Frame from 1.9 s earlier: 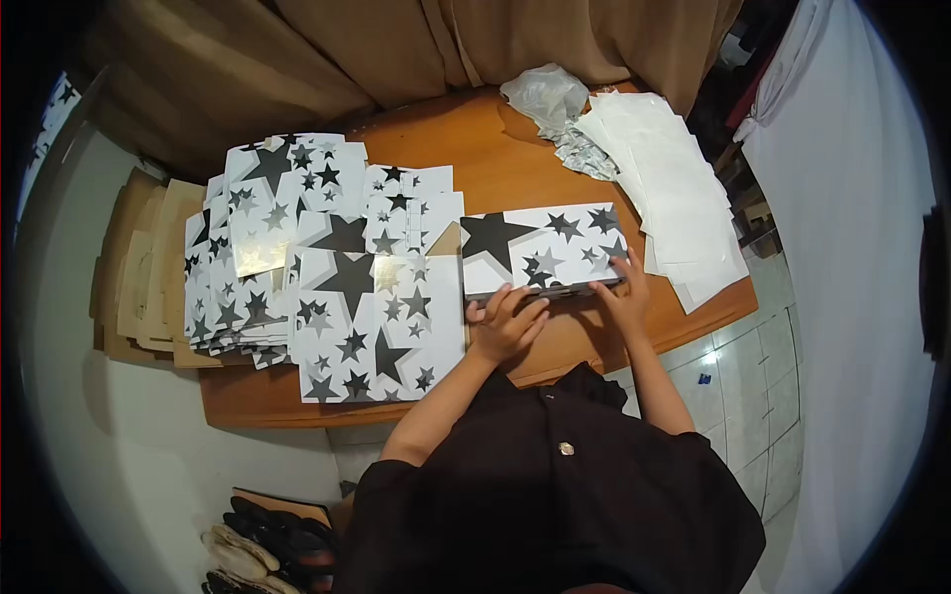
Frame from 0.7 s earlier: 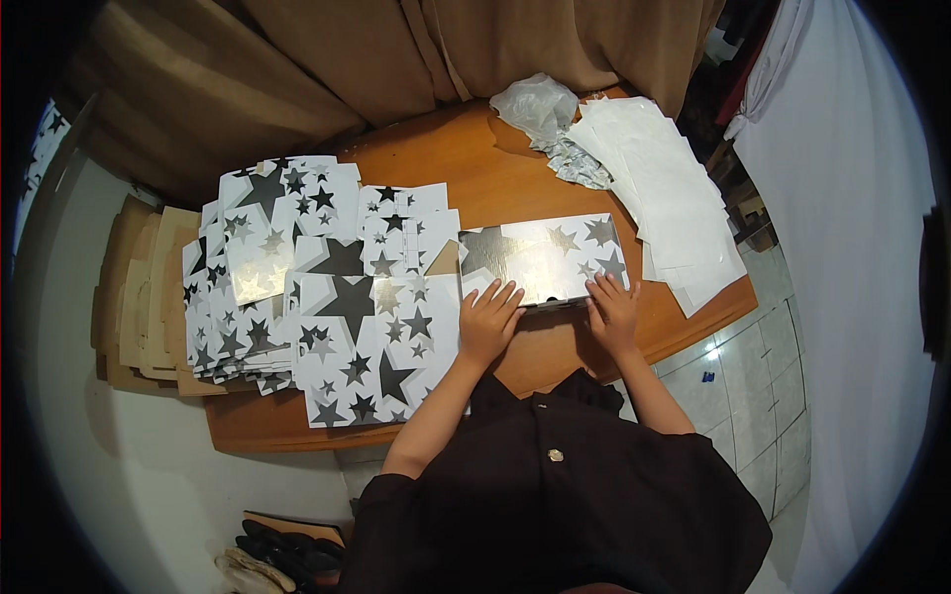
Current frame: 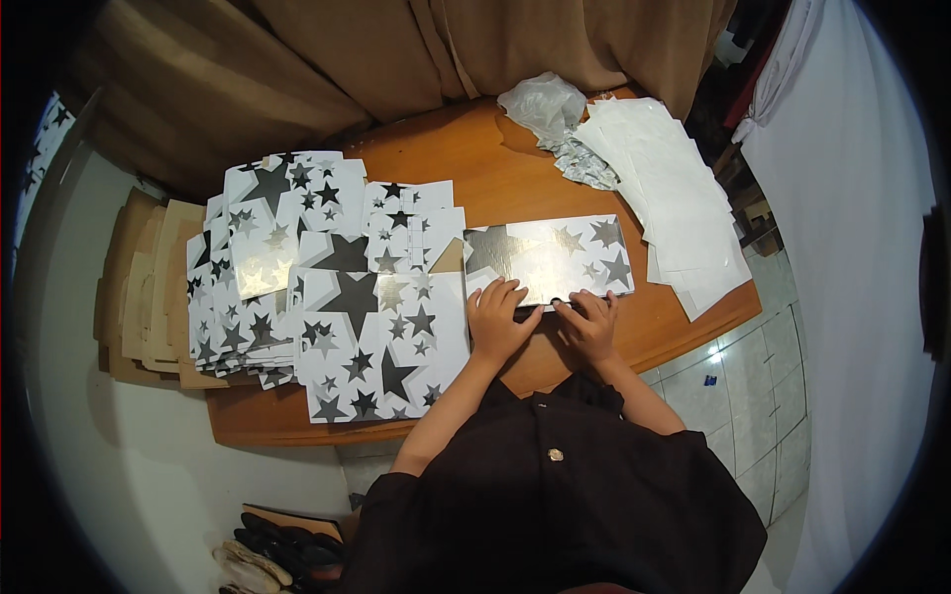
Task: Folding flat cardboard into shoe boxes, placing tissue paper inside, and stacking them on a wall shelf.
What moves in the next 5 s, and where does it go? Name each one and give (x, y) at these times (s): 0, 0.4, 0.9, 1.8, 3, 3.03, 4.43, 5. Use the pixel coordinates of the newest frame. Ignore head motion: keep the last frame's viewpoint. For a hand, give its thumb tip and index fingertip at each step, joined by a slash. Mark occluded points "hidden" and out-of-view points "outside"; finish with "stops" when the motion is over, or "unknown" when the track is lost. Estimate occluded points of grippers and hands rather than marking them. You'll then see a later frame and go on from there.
star-patterned shoe box: (547, 261) (547, 261) (545, 259) (553, 276) (379, 264) (360, 269) hidden hidden
left hand: (538, 310)/(523, 295) (540, 309)/(523, 295) (543, 309)/(523, 292) (532, 317)/(533, 294) (463, 410)/(372, 398) (444, 422)/(349, 412) unknown
right hand: (564, 317)/(558, 306) (565, 314)/(567, 306) (567, 310)/(563, 301) (605, 267)/(611, 245) (498, 401)/(596, 320) (481, 412)/(572, 329) unknown

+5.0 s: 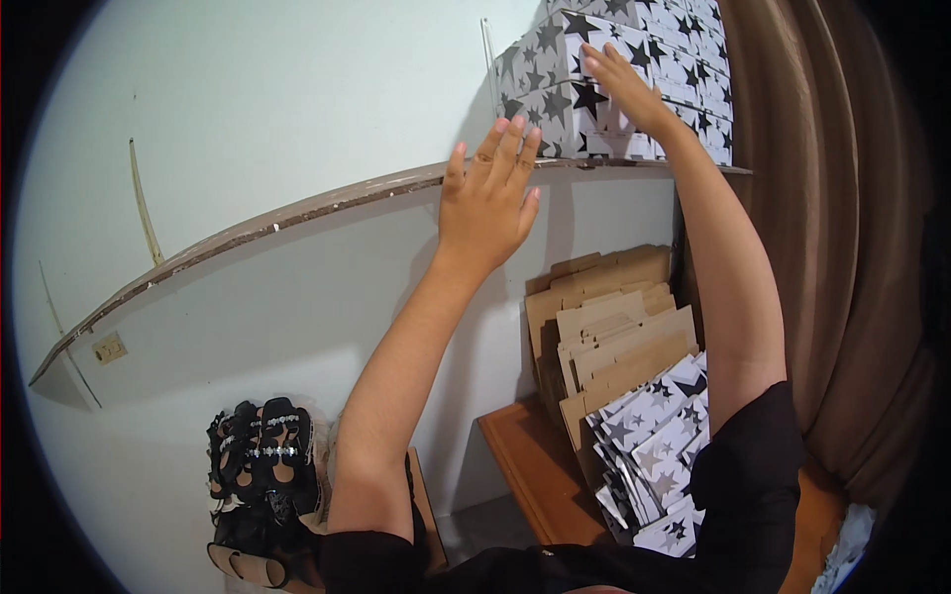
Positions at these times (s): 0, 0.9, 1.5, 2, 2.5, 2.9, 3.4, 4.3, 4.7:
star-patterned shoe box: (572, 56) (608, 55) (632, 56) (632, 56) (632, 56) (632, 56) hidden hidden hidden
star-patterned shoe box: hidden (690, 555) (695, 561) (701, 574) (750, 581) (781, 589) outside outside outside
left hand: (532, 191)/(535, 135) (623, 538)/(636, 513) (618, 569)/(638, 531) (635, 566)/(646, 560) (725, 554)/(735, 551) (751, 544)/(757, 537) unknown
right hand: (583, 68)/(587, 47) (674, 566)/(701, 549) outside outside outside unknown

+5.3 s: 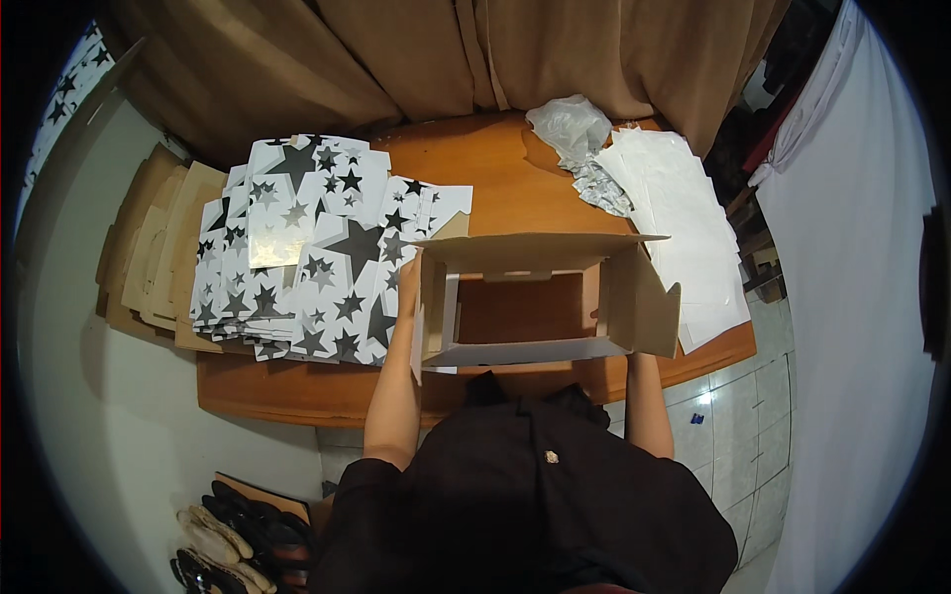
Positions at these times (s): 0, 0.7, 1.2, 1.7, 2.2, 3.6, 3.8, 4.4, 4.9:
left hand: (419, 250)/(433, 261) (419, 249)/(438, 252) (491, 245)/(501, 227) (501, 293)/(466, 226) (504, 317)/(487, 253) (458, 301)/(461, 278) (481, 316)/(460, 262) (463, 311)/(446, 277) (491, 353)/(499, 327)
right hand: (653, 291)/(635, 279) (638, 280)/(631, 266) (624, 306)/(633, 280) (612, 328)/(636, 279) (629, 312)/(629, 289) (609, 326)/(597, 311) (587, 341)/(581, 336) (583, 327)/(586, 310) (568, 330)/(573, 320)

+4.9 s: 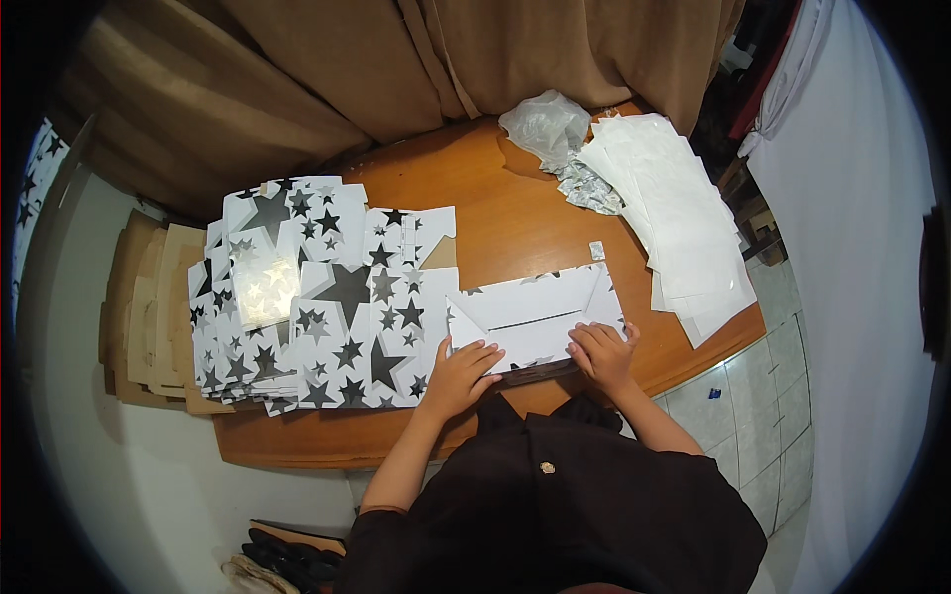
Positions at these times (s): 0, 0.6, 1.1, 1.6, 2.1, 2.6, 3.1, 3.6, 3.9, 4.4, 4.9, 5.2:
star-patterned shoe box: (535, 318) (530, 306) (552, 277) (553, 297) (551, 296) (552, 294) (550, 281) stops
white tissue paper sheet: hidden hidden hidden hidden hidden hidden (684, 225) (679, 221) (677, 224) (587, 260) (573, 275) (569, 307)
left hand: (497, 380)/(501, 353) (476, 345)/(456, 321) (520, 338)/(486, 294) (493, 321)/(486, 280) (486, 320)/(487, 302) (504, 368)/(508, 358) (485, 348)/(489, 338) (461, 338)/(463, 327) (468, 328)/(469, 315) (506, 300)/(482, 271) (508, 328)/(516, 296) (495, 291)/(511, 279)
right hand: (572, 347)/(576, 335) (519, 347)/(515, 314) (614, 299)/(614, 282) (636, 333)/(661, 321) (627, 323)/(632, 305) (622, 320)/(626, 325) (649, 298)/(656, 287) (655, 289)/(658, 289) (665, 263)/(662, 262) (548, 341)/(545, 332) (555, 357)/(546, 347) (673, 311)/(679, 257)

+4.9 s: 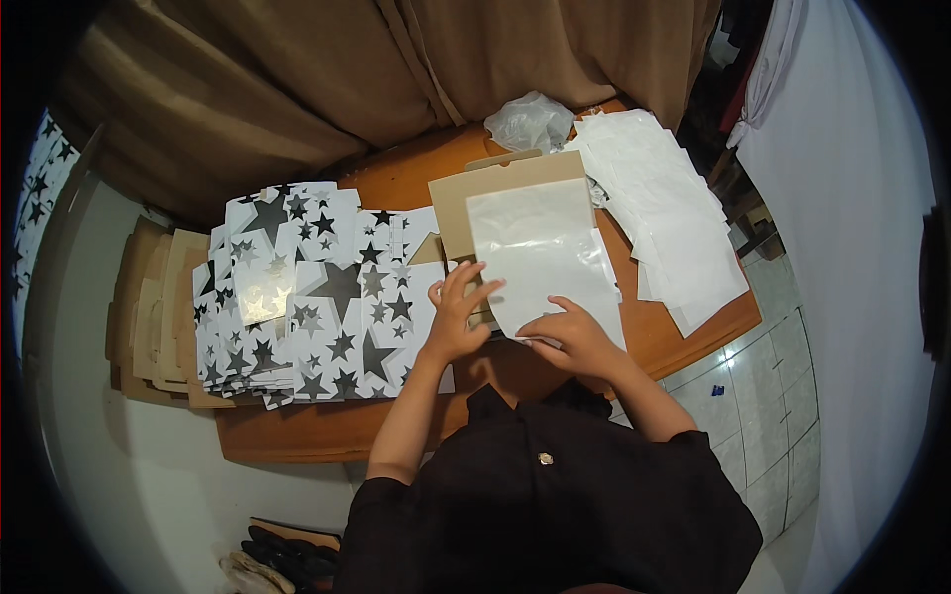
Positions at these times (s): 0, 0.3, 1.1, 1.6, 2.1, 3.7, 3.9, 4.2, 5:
star-patterned shoe box: (464, 252) (464, 252) (523, 265) (506, 269) stops
white tissue paper sheet: (544, 260) (539, 290) (523, 260) (512, 282) stops
small silica gel packet: hidden hidden hidden hidden hidden (557, 279) (544, 280) (525, 279) (525, 280)
left hand: (489, 318)/(496, 287) (469, 278)/(483, 266) (502, 255)/(487, 220) (521, 310)/(527, 288) (518, 312)/(520, 310) (501, 293)/(504, 255) (493, 293)/(494, 247) (478, 293)/(483, 264) (495, 313)/(500, 298)
right hand: (533, 344)/(525, 333) (637, 285)/(642, 232) (584, 305)/(607, 276) (583, 283)/(589, 265) (579, 243)/(584, 236) (561, 283)/(558, 273) (554, 284)/(551, 273) (542, 288)/(524, 280) (536, 286)/(529, 276)

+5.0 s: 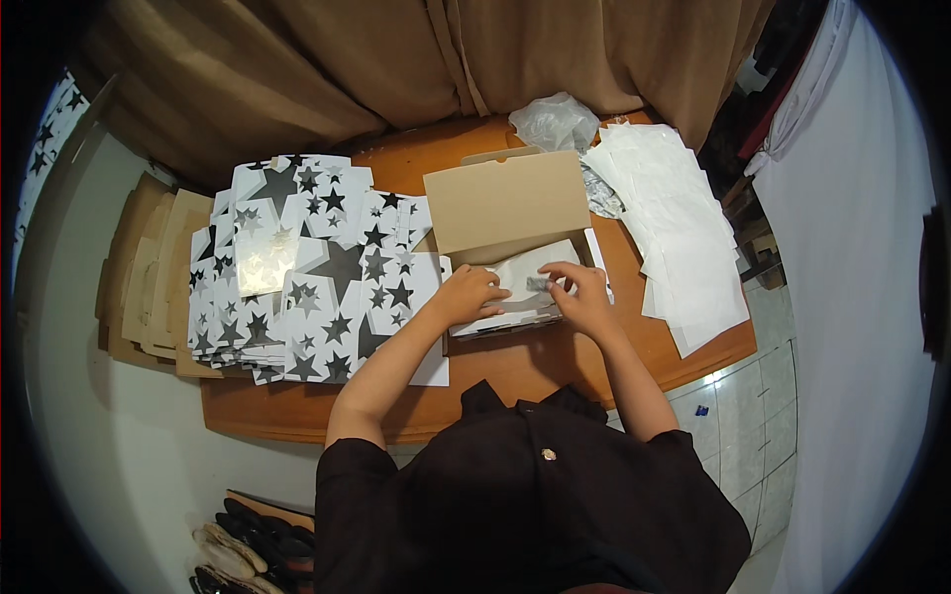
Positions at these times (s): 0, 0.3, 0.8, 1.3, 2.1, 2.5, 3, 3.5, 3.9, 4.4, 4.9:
left hand: (500, 311)/(507, 296) (500, 310)/(502, 295) (482, 327)/(463, 294) (480, 336)/(480, 325) (500, 337)/(497, 324) (516, 339)/(519, 333) (512, 341)/(514, 336) (508, 337)/(503, 323) (493, 322)/(498, 311) (527, 328)/(511, 316) (526, 322)/(518, 310)
right hand: (547, 290)/(541, 279) (541, 279)/(541, 260) (569, 265)/(572, 244) (594, 281)/(615, 249) (593, 257)/(617, 225) (570, 310)/(590, 280) (563, 319)/(579, 300) (570, 322)/(579, 304) (577, 318)/(572, 306) (546, 328)/(552, 321) (544, 314)/(547, 309)

